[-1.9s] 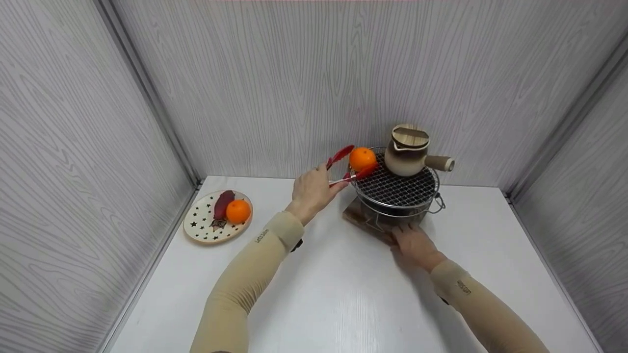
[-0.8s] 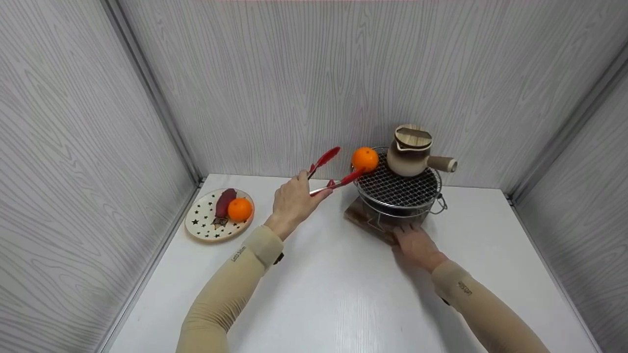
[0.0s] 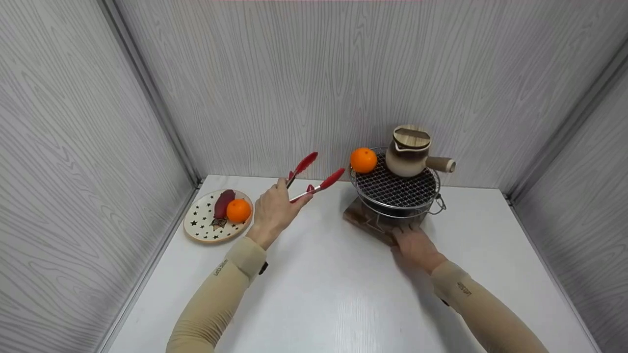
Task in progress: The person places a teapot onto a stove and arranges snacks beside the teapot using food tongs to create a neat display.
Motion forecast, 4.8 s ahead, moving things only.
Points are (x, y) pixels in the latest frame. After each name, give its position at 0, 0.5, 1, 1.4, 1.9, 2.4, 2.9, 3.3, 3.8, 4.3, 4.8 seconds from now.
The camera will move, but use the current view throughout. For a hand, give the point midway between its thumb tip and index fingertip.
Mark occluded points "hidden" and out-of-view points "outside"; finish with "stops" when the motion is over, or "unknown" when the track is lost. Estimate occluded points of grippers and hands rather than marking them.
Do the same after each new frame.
red-tipped metal food tongs: (305, 180) (289, 183) (276, 187) (266, 193) (255, 200) (245, 207) (237, 213) (233, 218) (230, 222) (228, 224) (226, 225)
left hand: (296, 188) (280, 191) (268, 198) (258, 203) (247, 207) (237, 216) (230, 222) (226, 227) (224, 234) (221, 236) (219, 237)

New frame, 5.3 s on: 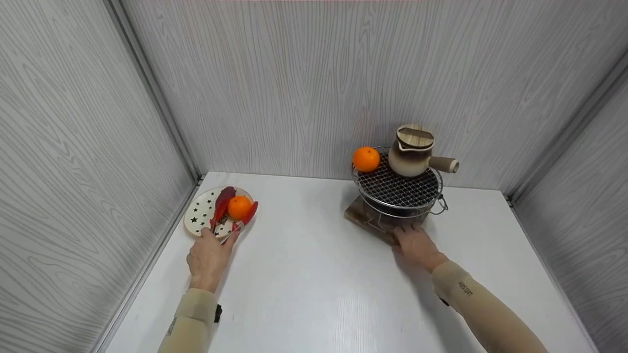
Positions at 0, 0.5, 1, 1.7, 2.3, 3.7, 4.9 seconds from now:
red-tipped metal food tongs: (229, 222) (233, 219) (232, 218) (233, 215) (243, 207) (263, 194) (284, 191)
orange mandarin: (239, 207) (242, 206) (245, 207) (248, 199) (258, 190) (284, 177) (310, 176)
left hand: (222, 232) (225, 227) (225, 227) (225, 222) (234, 215) (254, 204) (275, 200)

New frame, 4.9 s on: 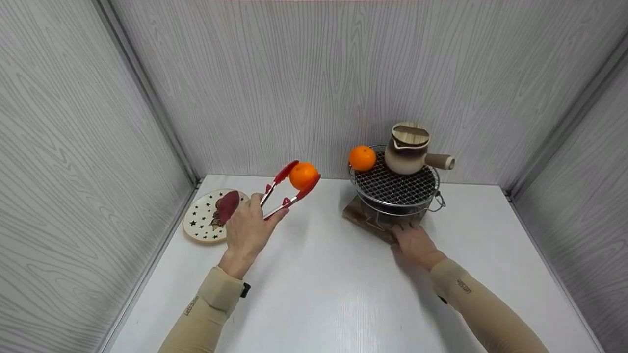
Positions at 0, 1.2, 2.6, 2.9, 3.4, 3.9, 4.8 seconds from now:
red-tipped metal food tongs: (281, 192) (314, 189) (341, 186) (349, 187) (361, 185) (372, 186) (381, 188)
orange mandarin: (304, 176) (340, 174) (369, 176) (376, 177) (386, 180) (396, 182) (405, 182)
left hand: (271, 201) (303, 200) (330, 193) (335, 194) (347, 192) (356, 193) (366, 193)

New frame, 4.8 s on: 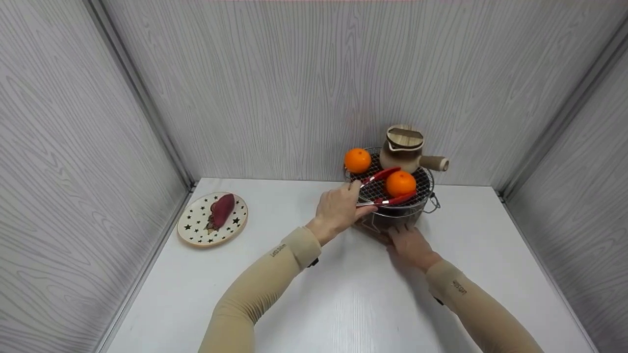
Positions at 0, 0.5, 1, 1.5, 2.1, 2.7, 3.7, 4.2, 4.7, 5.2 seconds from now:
red-tipped metal food tongs: (377, 190) (375, 189) (372, 189) (365, 189) (352, 190) (343, 192) (315, 193) (304, 197) (291, 204) (271, 208)
left hand: (362, 195) (360, 198) (356, 197) (350, 196) (338, 196) (330, 197) (302, 201) (293, 206) (279, 212) (261, 218)

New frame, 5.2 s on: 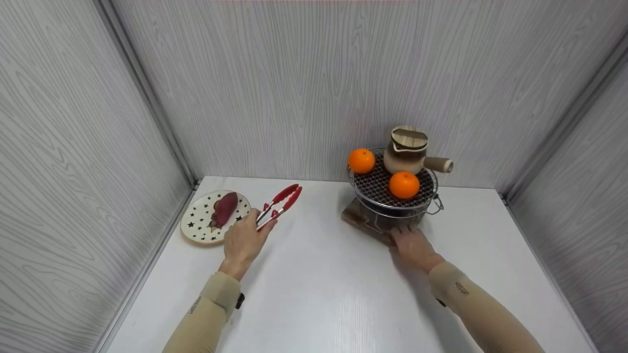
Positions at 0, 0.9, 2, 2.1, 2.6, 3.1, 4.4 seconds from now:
red-tipped metal food tongs: (275, 207) (250, 212) (225, 212) (222, 213) (216, 215) (215, 218) (224, 218)
left hand: (265, 217) (242, 219) (215, 222) (212, 221) (208, 224) (208, 225) (217, 228)

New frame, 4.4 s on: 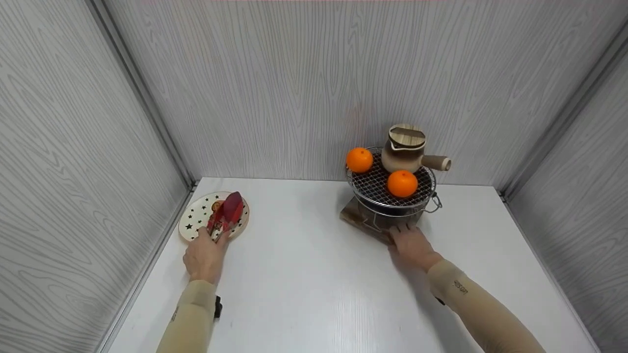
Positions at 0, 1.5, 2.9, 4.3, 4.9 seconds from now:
red-tipped metal food tongs: (222, 220) (253, 210) (282, 198) (323, 187) (339, 185)
purple sweet potato: (232, 206) (268, 196) (304, 182) (348, 178) (363, 177)
left hand: (215, 229) (245, 219) (272, 207) (311, 197) (326, 195)

